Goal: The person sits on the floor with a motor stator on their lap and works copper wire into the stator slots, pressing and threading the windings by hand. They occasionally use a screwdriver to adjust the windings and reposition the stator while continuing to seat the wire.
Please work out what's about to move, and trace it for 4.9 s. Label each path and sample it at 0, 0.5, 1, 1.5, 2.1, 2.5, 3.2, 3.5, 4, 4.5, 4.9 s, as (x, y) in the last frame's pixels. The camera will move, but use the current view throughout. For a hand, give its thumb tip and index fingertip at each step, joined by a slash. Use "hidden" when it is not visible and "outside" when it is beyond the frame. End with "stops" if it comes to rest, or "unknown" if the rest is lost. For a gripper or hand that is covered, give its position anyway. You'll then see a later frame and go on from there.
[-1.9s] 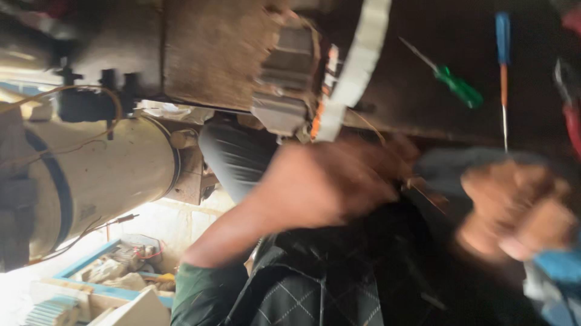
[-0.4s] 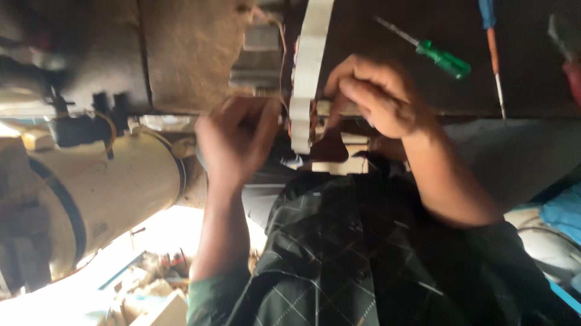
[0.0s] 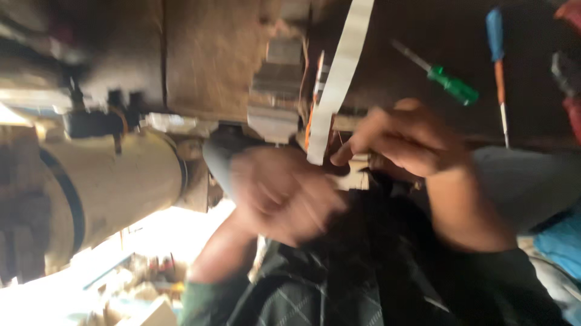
thin copper wire: (340, 140) (335, 176) (447, 133) hidden hidden hidden (391, 172) (388, 160) (383, 143) (396, 152) (348, 120)
left hand: (337, 180)/(335, 179) (333, 161)/(334, 156) (347, 157)/(343, 145) (317, 140)/(322, 131) (304, 112)/(299, 114) (305, 118)/(305, 120) (340, 174)/(345, 170) (301, 113)/(294, 122) (299, 124)/(298, 120) (313, 131)/(306, 136) (306, 115)/(302, 115)
right hand: (395, 135)/(377, 125) (420, 123)/(407, 122) (426, 112)/(414, 114) (410, 124)/(401, 127) (384, 124)/(375, 125) (366, 117)/(350, 116) (413, 165)/(387, 158) (398, 138)/(376, 133) (397, 140)/(378, 144) (408, 152)/(390, 150) (379, 130)/(366, 130)

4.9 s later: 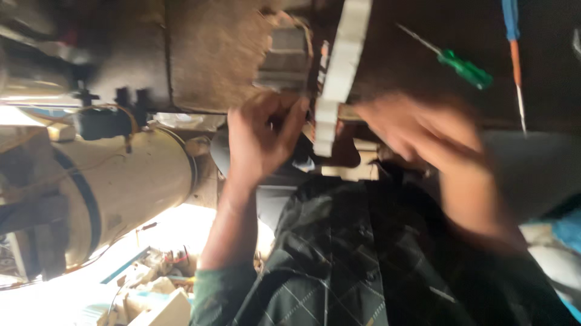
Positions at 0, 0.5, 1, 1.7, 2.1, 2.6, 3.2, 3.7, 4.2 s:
thin copper wire: (350, 110) (386, 131) (397, 158) (378, 136) (367, 124) (390, 35) hidden hidden hidden
left hand: (306, 107)/(303, 107) (307, 113)/(308, 112) (319, 147)/(318, 139) (333, 131)/(332, 143) (361, 187)/(370, 182) (319, 87)/(312, 83) (298, 98)/(296, 103) (300, 101)/(294, 108) (291, 102)/(289, 107)
right hand: (381, 121)/(368, 121) (410, 136)/(395, 137) (423, 159)/(404, 162) (406, 127)/(387, 124) (435, 135)/(423, 136) (467, 87)/(454, 84) (392, 99)/(381, 105) (373, 109)/(360, 110) (371, 125)/(354, 120)

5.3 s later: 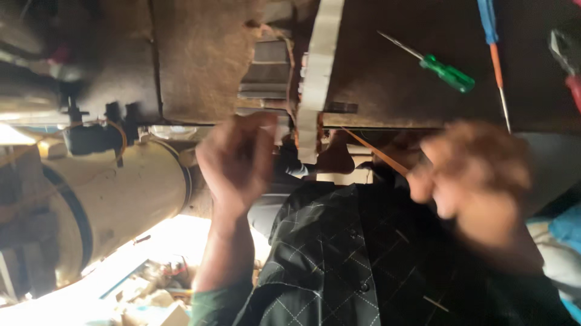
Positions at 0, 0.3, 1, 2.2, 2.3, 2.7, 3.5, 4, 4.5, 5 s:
thin copper wire: (381, 155) (380, 157) (375, 163) hidden hidden hidden (366, 149) (349, 137) (344, 137) (350, 140)
left hand: (285, 126)/(287, 126) (296, 130)/(295, 128) (303, 143)/(300, 146) (305, 142)/(307, 145) (293, 121)/(295, 125) (319, 137)/(322, 135) (326, 176)/(328, 170) (329, 177)/(332, 176) (325, 182)/(332, 169) (351, 216)/(350, 199)
right hand: (414, 160)/(399, 165) (363, 123)/(348, 126) (425, 183)/(403, 183) (366, 130)/(353, 130) (370, 119)/(358, 117) (371, 126)/(356, 128) (431, 168)/(411, 165) (439, 174)/(411, 179) (424, 178)/(401, 187) (434, 167)/(409, 174)

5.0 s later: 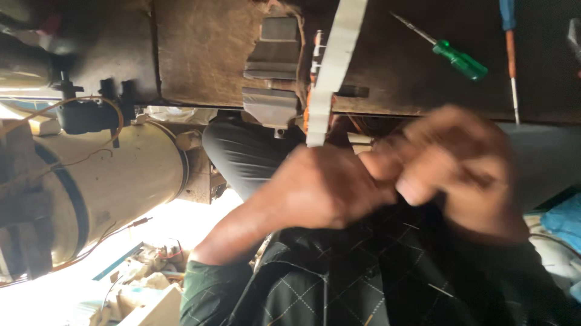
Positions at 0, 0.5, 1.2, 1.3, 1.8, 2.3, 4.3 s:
thin copper wire: (361, 128) (385, 161) (370, 123) (368, 117) (359, 96) (487, 103) hidden
left hand: (359, 205)/(359, 188) (327, 155)/(313, 151) (323, 132)/(314, 130) (302, 101)/(297, 109) (309, 94)/(309, 101) (325, 91)/(322, 83) (341, 104)/(342, 92)
right hand: (445, 158)/(419, 164) (455, 176)/(434, 178) (372, 110)/(358, 107) (385, 115)/(370, 107) (400, 121)/(389, 120) (425, 97)/(413, 95) (378, 93)/(369, 90)

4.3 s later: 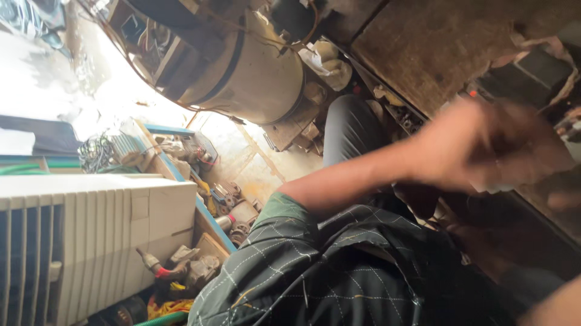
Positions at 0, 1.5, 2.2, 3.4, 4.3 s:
left hand: (546, 183)/(553, 175) (532, 249)/(534, 242) (525, 151)/(507, 147) (506, 253)/(486, 236) (516, 142)/(513, 136)
right hand: (558, 200)/(550, 190) (546, 233)/(535, 226) outside outside/(573, 314) outside

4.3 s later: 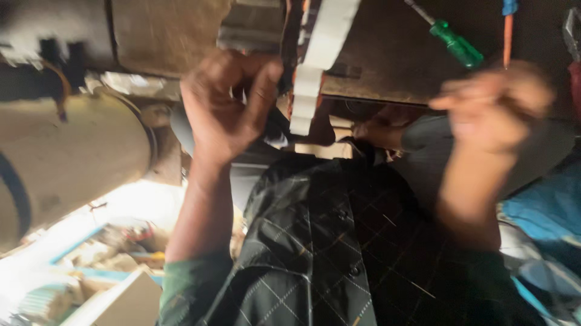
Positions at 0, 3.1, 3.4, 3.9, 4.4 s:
long blue and orange screwdriver: (508, 36) hidden hidden outside outside
left hand: (280, 68)/(275, 63) (198, 28)/outside (259, 75)/(190, 19) (299, 44)/outside (337, 86)/(332, 47)

